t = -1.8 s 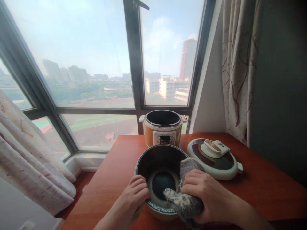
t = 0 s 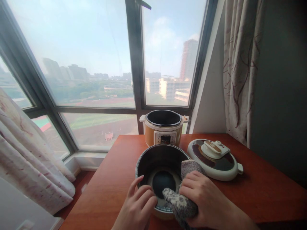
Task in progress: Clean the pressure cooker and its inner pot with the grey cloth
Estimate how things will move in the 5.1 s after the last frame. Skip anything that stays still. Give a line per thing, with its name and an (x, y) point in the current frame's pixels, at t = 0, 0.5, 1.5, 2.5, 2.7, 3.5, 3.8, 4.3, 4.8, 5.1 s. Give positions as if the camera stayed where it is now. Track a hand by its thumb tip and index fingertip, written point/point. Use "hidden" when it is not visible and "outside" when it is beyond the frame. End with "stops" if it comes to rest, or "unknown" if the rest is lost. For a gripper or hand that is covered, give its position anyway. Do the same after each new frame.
grey cloth: (184, 195) (183, 202) (195, 188) (195, 195) (201, 190) (200, 186) (195, 190) (170, 173) (168, 171) (183, 176)
dark inner pot: (163, 180) (171, 182) (166, 181) (163, 181) (164, 181) stops
left hand: (146, 201)/(155, 207) (155, 203)/(159, 212) (144, 189)/(148, 201) (158, 192)/(171, 191) (193, 214)/(199, 207) (205, 215)/(204, 216) (193, 182)/(190, 179) (181, 174)/(183, 166) (171, 167)/(170, 162) (189, 187)/(190, 176)
right hand: (185, 219)/(186, 204) (172, 220)/(179, 211) (208, 203)/(196, 163) (210, 192)/(199, 188) (210, 189)/(202, 187) (208, 189)/(202, 185) (201, 177)/(198, 166) (181, 160)/(173, 154) (198, 164)/(193, 159) (194, 169)/(190, 162)

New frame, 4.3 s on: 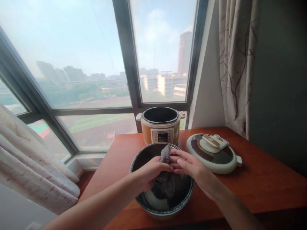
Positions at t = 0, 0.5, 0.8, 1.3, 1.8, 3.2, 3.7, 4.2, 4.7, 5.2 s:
grey cloth: (166, 171) (165, 169) (180, 173) (179, 174) (184, 167) (180, 183) (184, 162) (167, 195) (182, 182) (183, 186)
dark inner pot: (162, 180) (162, 180) (162, 180) (163, 180) (163, 180) (164, 186) (163, 179) stops
left hand: (177, 172)/(180, 163) (167, 165)/(167, 159) (186, 184)/(187, 172) (188, 180)/(186, 174) (188, 198)/(191, 177) (185, 185)/(187, 180) (186, 183)/(188, 168) (149, 196)/(162, 202) (177, 194)/(183, 186) (168, 195)/(186, 190)
right hand: (176, 158)/(169, 152) (195, 160)/(191, 155) (191, 165)/(188, 158) (191, 166)/(187, 158) (191, 166)/(188, 158) (194, 165)/(190, 157) (191, 167)/(191, 157) (191, 164)/(193, 154) (190, 163)/(190, 154) (190, 162)/(189, 154)

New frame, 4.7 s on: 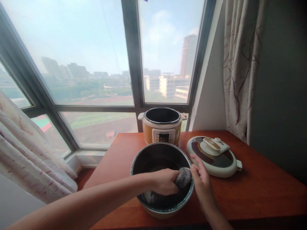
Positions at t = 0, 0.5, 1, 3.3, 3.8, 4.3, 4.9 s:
grey cloth: (181, 182) (183, 186) hidden (186, 169) (175, 193) (169, 193) (180, 188)
dark inner pot: (162, 180) (163, 180) (163, 182) (166, 176) (167, 177) (166, 177) (162, 188)
left hand: (177, 194)/(182, 186) (167, 195)/(185, 190) unknown
right hand: (191, 164)/(190, 156) (191, 163)/(190, 155) (190, 160)/(189, 154) (195, 169)/(195, 161) (194, 167)/(199, 160) (190, 157)/(191, 150) (191, 173)/(189, 165)

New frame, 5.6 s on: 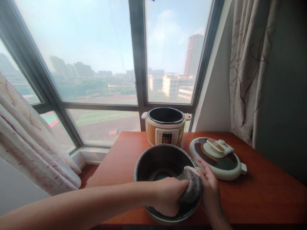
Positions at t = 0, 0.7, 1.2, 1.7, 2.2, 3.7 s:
grey cloth: (177, 195) (171, 202) (182, 174) (191, 181) (170, 192) (185, 176)
dark inner pot: (168, 183) (169, 183) (168, 184) (166, 179) (165, 175) (166, 174)

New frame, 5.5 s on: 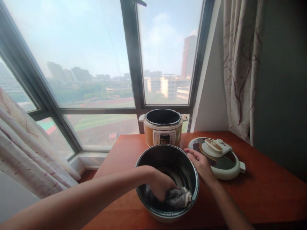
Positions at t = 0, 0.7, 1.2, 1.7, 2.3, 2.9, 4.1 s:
grey cloth: (177, 198) (181, 190) (180, 173) (188, 175) (169, 193) (185, 181) (171, 198)
left hand: (161, 201)/(172, 202) (167, 200)/(174, 202) (184, 172)/(186, 166) (179, 202)/(191, 184) (149, 194)/(156, 195) (178, 193)/(179, 189) (153, 195)/(159, 201)
right hand: (187, 153)/(184, 151) (197, 182)/(197, 170) (193, 181)/(195, 167) (194, 177)/(194, 165) (187, 154)/(185, 149) (193, 169)/(191, 161) (188, 152)/(185, 149)

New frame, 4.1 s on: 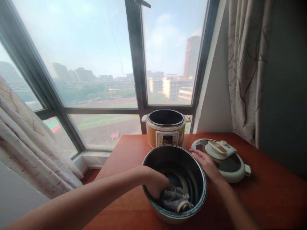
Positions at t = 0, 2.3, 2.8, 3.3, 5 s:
grey cloth: (175, 199) (182, 178) (182, 183) (181, 187) hidden
dark inner pot: (174, 183) (174, 176) (173, 178) (172, 180) (174, 176)
left hand: (156, 196)/(163, 202) (179, 179)/(177, 182) unknown
right hand: (192, 153)/(189, 151) (199, 168)/(198, 158) stops

